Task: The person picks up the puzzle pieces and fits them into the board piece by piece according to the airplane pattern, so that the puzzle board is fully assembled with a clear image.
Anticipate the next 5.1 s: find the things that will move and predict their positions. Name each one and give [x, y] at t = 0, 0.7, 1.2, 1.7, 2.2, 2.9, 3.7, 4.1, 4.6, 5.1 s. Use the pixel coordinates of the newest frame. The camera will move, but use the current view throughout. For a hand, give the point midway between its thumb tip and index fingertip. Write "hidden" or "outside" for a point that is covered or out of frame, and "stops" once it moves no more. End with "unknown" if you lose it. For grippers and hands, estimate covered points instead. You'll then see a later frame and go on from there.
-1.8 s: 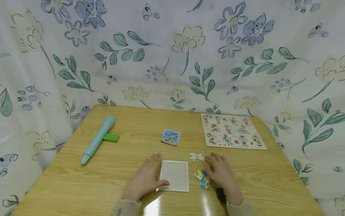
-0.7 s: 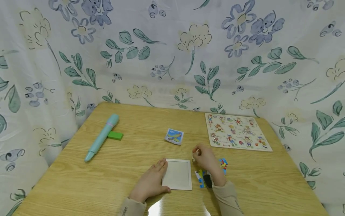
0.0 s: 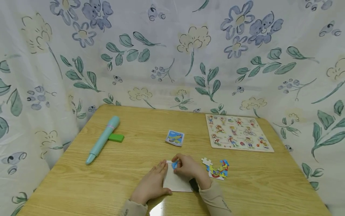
blue sky edge puzzle piece: [206, 161] [206, 161] [206, 161] [206, 161] [207, 160] [203, 161] [204, 156] [185, 161] [178, 167] [178, 166]
right hand: [170, 167] [166, 166] [167, 168] [184, 158] [204, 162] [201, 164] [203, 153] [186, 160] [178, 165] [178, 166]

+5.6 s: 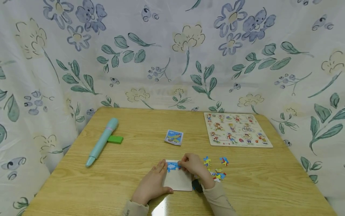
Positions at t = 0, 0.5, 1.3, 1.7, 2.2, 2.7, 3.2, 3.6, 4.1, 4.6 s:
puzzle piece with red airplane tail: [224, 161] [223, 160] [221, 158] [217, 157] [219, 159] [220, 159] [220, 159] [200, 160] [186, 167] [184, 166]
right hand: [177, 164] [208, 151] [218, 159] [216, 158] [216, 158] [217, 161] [217, 156] [197, 157] [182, 162] [181, 162]

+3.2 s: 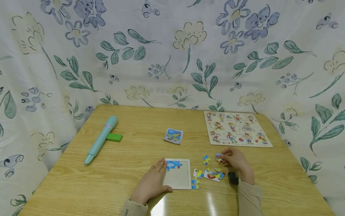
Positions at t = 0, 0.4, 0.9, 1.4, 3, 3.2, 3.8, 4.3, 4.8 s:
puzzle piece with red airplane tail: [220, 158] [199, 159] [185, 166] stops
puzzle piece with yellow fuselage: [206, 160] hidden hidden hidden hidden [211, 156] [214, 156] [203, 155] [196, 158]
white corner puzzle piece with yellow wing: [198, 173] [198, 173] [198, 173] hidden [199, 156] stops
right hand: [217, 155] [196, 156] [182, 161] [181, 161] [198, 158] [204, 155] [209, 156] [202, 152] [194, 155]

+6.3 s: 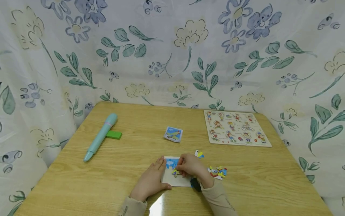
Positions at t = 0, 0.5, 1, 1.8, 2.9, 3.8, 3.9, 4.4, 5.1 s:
white corner puzzle piece with yellow wing: [199, 154] [199, 154] [197, 154] [199, 154] [187, 168] [183, 178] stops
right hand: [174, 169] [174, 168] [194, 154] [196, 156] [185, 163] [179, 176] [179, 175] [179, 176] [189, 163]

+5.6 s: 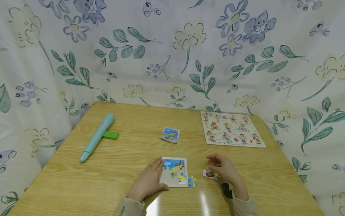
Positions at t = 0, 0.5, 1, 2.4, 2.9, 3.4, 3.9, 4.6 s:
white corner puzzle piece with red patch: [208, 173] [208, 172] [205, 168] [167, 178] stops
right hand: [203, 163] [203, 172] [201, 170] [162, 175] [164, 172] [189, 178] [189, 183] [190, 173]

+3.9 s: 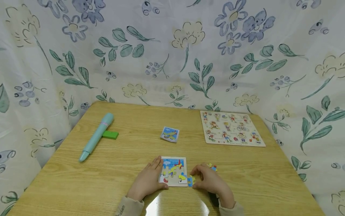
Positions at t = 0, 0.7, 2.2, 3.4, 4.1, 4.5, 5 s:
blue and yellow edge puzzle piece: [191, 181] [193, 175] [165, 170] stops
right hand: [188, 182] [189, 173] [163, 169] [162, 168] [163, 172] [173, 164] [204, 165]

